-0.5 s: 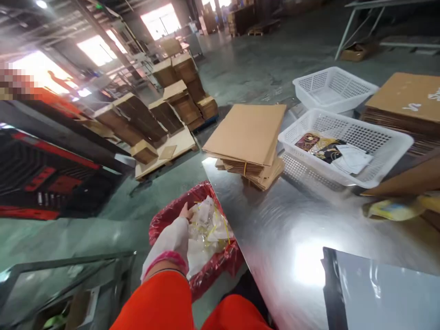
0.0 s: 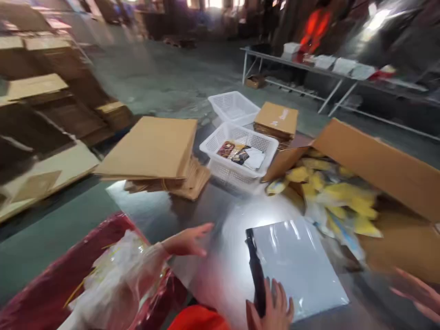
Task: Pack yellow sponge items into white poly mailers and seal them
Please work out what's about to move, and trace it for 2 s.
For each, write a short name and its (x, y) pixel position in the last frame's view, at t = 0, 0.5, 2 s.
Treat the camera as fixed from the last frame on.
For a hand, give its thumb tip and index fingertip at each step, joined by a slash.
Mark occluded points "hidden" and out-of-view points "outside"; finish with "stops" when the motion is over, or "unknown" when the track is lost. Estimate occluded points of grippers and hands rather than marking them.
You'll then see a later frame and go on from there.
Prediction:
white poly mailer: (296, 268) (302, 268) (299, 282)
wrapped yellow sponge item: (277, 187) (296, 195) hidden
left hand: (203, 248)/(211, 228) (285, 206)/(282, 202) (292, 279)/(290, 268)
right hand: (280, 283)/(283, 264) (293, 282)/(295, 273) (303, 326)/(307, 313)

